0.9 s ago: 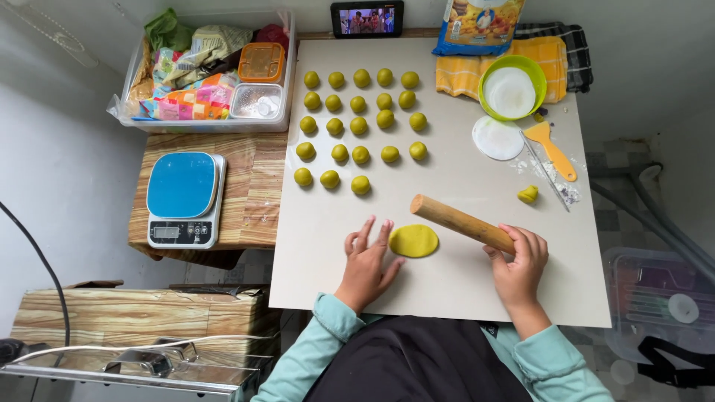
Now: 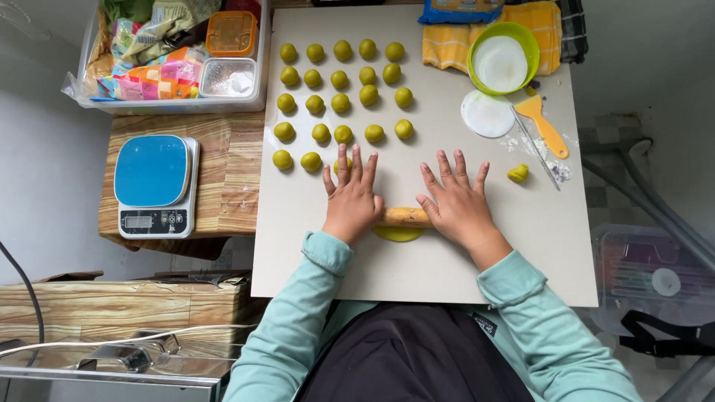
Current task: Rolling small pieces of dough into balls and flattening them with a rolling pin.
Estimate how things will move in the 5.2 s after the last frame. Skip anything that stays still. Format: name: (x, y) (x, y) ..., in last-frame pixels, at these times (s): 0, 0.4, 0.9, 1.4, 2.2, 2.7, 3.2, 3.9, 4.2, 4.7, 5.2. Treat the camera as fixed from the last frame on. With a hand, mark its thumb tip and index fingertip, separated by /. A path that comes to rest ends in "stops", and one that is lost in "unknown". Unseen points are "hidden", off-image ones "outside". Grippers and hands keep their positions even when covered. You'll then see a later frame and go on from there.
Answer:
wooden rolling pin: (407, 217) (406, 222) (408, 229) (407, 200) (409, 214) (406, 186) (417, 214) (403, 187) (406, 194) (409, 197) (416, 213)
flat yellow-green dough piece: (399, 227) (401, 220) (398, 220) (399, 224) (402, 226) (399, 219) (396, 216) (397, 213) (401, 218) (401, 215) (393, 213)
left hand: (372, 199)/(374, 155) (380, 208)/(367, 168) (387, 220)/(362, 182) (386, 162)/(350, 126) (394, 202)/(360, 166) (380, 150)/(350, 121) (372, 188)/(347, 158) (362, 186)/(327, 159) (374, 205)/(345, 173) (396, 215)/(359, 181) (409, 251)/(380, 210)
right hand: (418, 195)/(424, 171) (420, 211)/(420, 185) (420, 223)/(426, 189) (413, 170)/(429, 131) (417, 193)/(425, 160) (412, 159)/(421, 158) (403, 230)/(406, 194) (383, 166)/(371, 136) (381, 179)/(373, 143) (392, 184)/(385, 152) (401, 232)/(398, 191)

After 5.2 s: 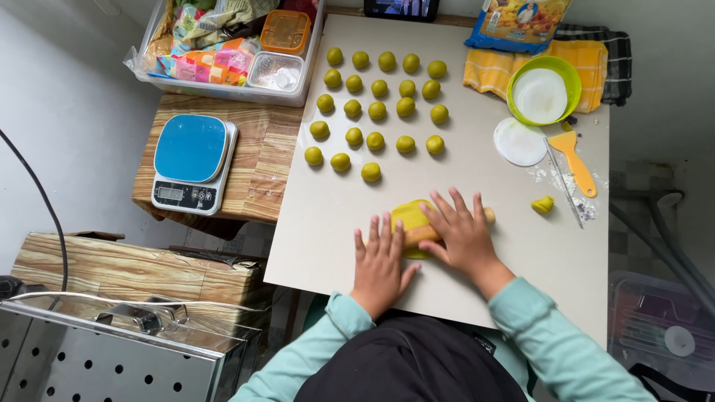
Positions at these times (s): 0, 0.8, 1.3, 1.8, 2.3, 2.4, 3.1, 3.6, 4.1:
wooden rolling pin: (436, 231) (413, 225) (436, 228) (401, 227) (433, 234) (433, 230) (486, 212) stops
flat yellow-green dough piece: (413, 228) (432, 213) (417, 236) (417, 236) (417, 236) (417, 236) (412, 240) stops
left hand: (422, 267)/(400, 222) (431, 201)/(418, 160) (491, 189)/(478, 141) (403, 198)/(409, 175) (467, 182)/(462, 149) (434, 188)/(422, 158) (402, 208)/(409, 205) (418, 207)/(415, 199) (414, 208)/(411, 208)
right hand: (417, 248)/(420, 207) (399, 263)/(416, 224) (431, 255)/(461, 229) (379, 267)/(396, 224) (417, 262)/(451, 222) (426, 259)/(451, 217) (451, 240)/(466, 213) (421, 211)/(424, 203) (422, 205)/(425, 205)

